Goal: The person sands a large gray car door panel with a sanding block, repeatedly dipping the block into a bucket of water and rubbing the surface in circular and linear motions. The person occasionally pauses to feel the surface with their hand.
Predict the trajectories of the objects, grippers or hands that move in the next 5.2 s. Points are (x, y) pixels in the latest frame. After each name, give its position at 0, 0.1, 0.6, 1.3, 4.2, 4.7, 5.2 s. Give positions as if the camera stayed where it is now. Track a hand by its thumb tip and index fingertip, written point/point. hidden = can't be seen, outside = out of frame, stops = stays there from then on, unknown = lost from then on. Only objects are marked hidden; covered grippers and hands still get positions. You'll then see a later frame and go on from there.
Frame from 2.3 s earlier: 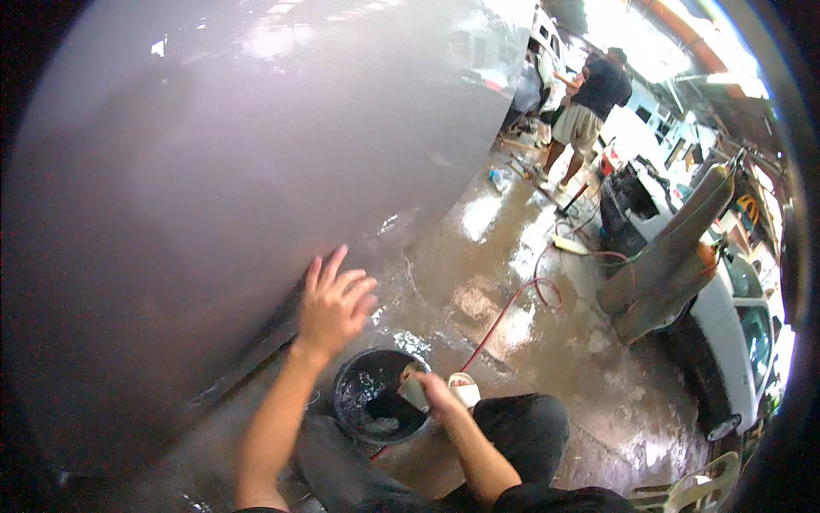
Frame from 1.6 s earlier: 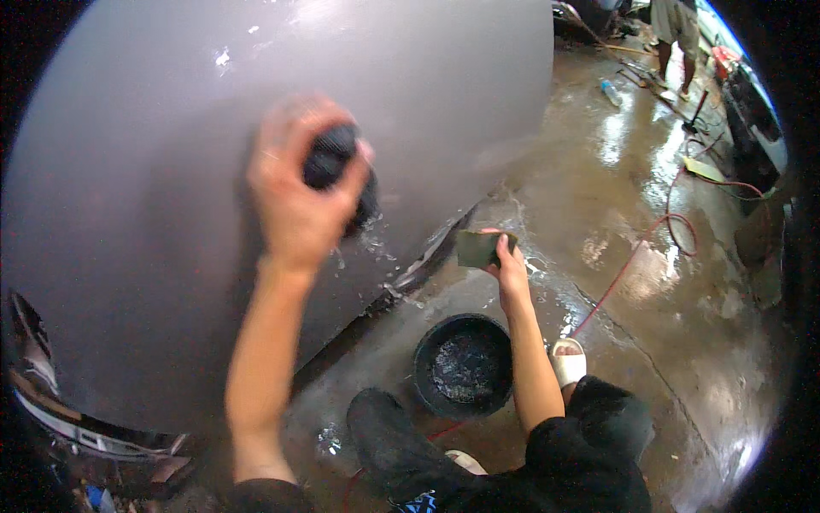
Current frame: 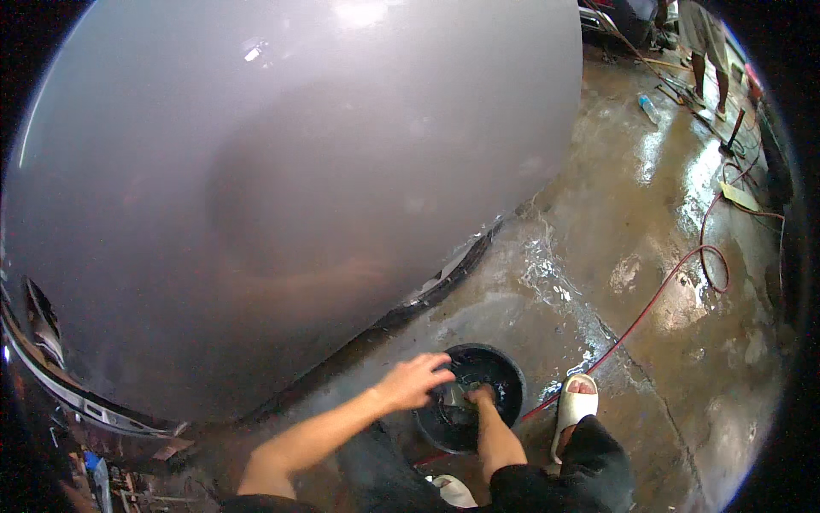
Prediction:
olive-green sanding block: (457, 399) (467, 379) (522, 243) hidden (332, 263) (261, 293) (185, 280)
left hand: (421, 394)/(447, 377) (433, 412)/(455, 393) (155, 31)/outside unknown
right hand: (465, 394)/(473, 389) (471, 391)/(482, 386) (524, 246)/(529, 233) (539, 116)/(555, 114) (321, 274)/(337, 225) (263, 299)/(240, 259) (193, 298)/(159, 251)

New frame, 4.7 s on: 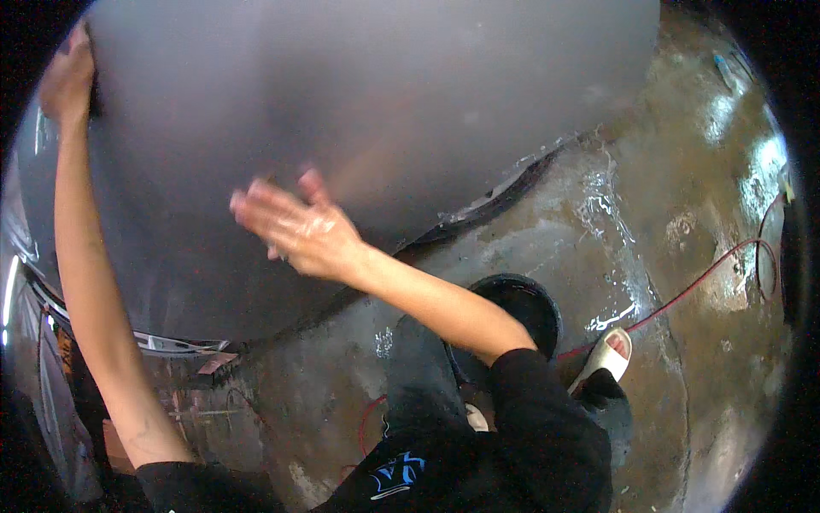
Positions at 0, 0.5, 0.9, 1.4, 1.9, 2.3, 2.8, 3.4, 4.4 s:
olive-green sanding block: (292, 212) (215, 208) (504, 128) (533, 123) (528, 100) (568, 86) (587, 86) (464, 275) (360, 14)
right hand: (296, 216)/(269, 181) (225, 223)/(187, 187) (532, 96)/(567, 91) (545, 98)/(575, 97) (530, 86)/(566, 74) (567, 74)/(595, 73) (585, 73)/(608, 74) (458, 278)/(458, 263) (336, 26)/(377, 2)

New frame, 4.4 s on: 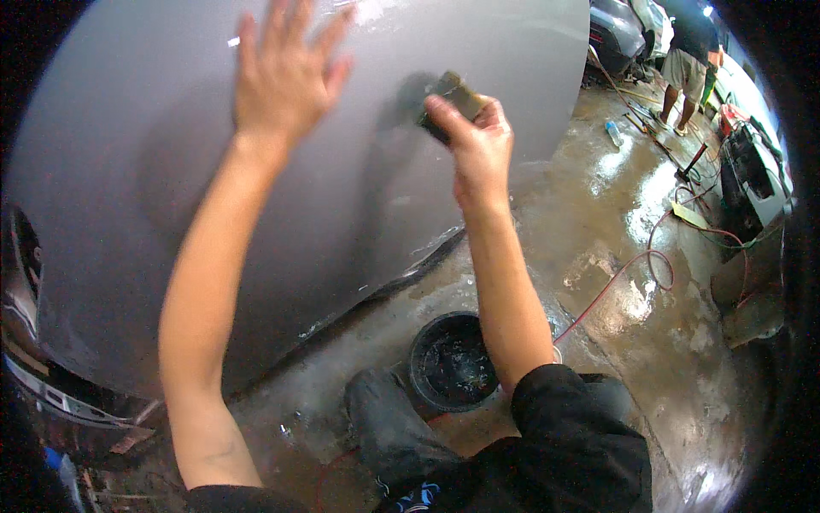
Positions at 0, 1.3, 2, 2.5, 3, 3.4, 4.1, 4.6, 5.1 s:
olive-green sanding block: (452, 106) (383, 84) (432, 97) (474, 100) (533, 112) (550, 72) (555, 64) (562, 23) outside
right hand: (444, 109)/(458, 101) (340, 79)/(355, 25) (404, 87)/(437, 46) (463, 98)/(490, 68) (527, 104)/(550, 86) (539, 69)/(561, 52) (543, 58)/(564, 39) (553, 18)/outside outside

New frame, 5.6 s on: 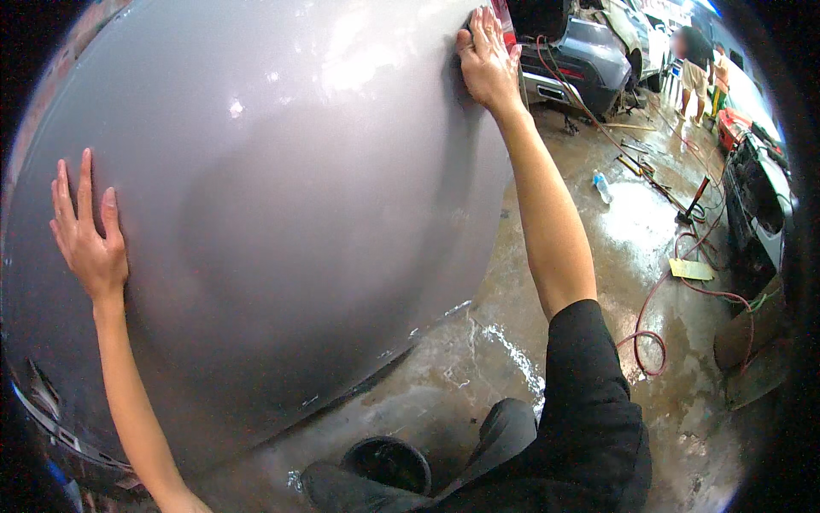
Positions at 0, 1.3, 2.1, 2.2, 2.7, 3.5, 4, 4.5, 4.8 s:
olive-green sanding block: (471, 50) (447, 272) (439, 183) (447, 201) (467, 59) (169, 261) (251, 322) (218, 219) (497, 68)
left hand: (103, 190)/(87, 155) (95, 188)/(84, 151) (99, 198)/(83, 163) (99, 197)/(81, 162) (106, 194)/(86, 160) (100, 196)/(84, 163) (191, 143)/(165, 98) (62, 200)/(33, 195) unknown
right hand: (451, 51)/(474, 22) (454, 243)/(482, 235) (433, 169)/(462, 128) (433, 180)/(461, 139) (451, 50)/(467, 16) (184, 261)/(161, 213) (271, 320)/(237, 287) (215, 208)/(195, 155) (461, 41)/(467, 28)

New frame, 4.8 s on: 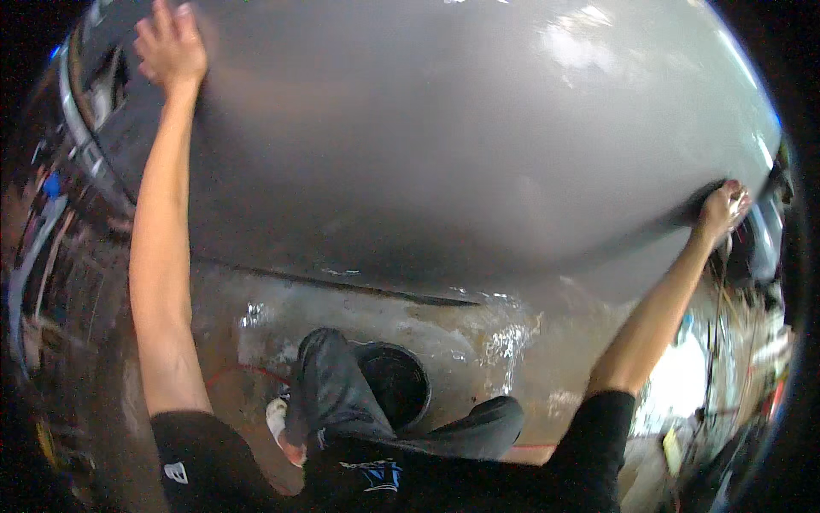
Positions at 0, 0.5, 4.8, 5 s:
olive-green sanding block: (717, 201) (643, 106) (381, 379) (382, 393)
left hand: (191, 11)/outside (106, 95)/(93, 82) unknown
right hand: (715, 164)/(722, 160) (614, 100)/(639, 66) (395, 378)/(393, 374) (395, 394)/(394, 390)

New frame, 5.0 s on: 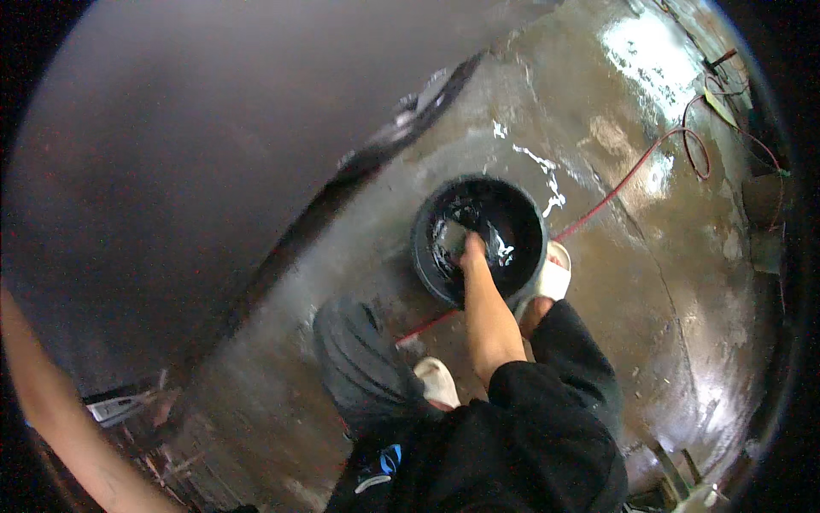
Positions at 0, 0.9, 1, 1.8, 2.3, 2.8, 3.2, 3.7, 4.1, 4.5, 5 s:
olive-green sanding block: (455, 239) (461, 122) (463, 193) (406, 91) outside hidden hidden hidden hidden hidden hidden
right hand: (467, 226)/(462, 224) (490, 115)/(470, 106) (483, 172)/(471, 168) (442, 90)/(431, 77) unknown

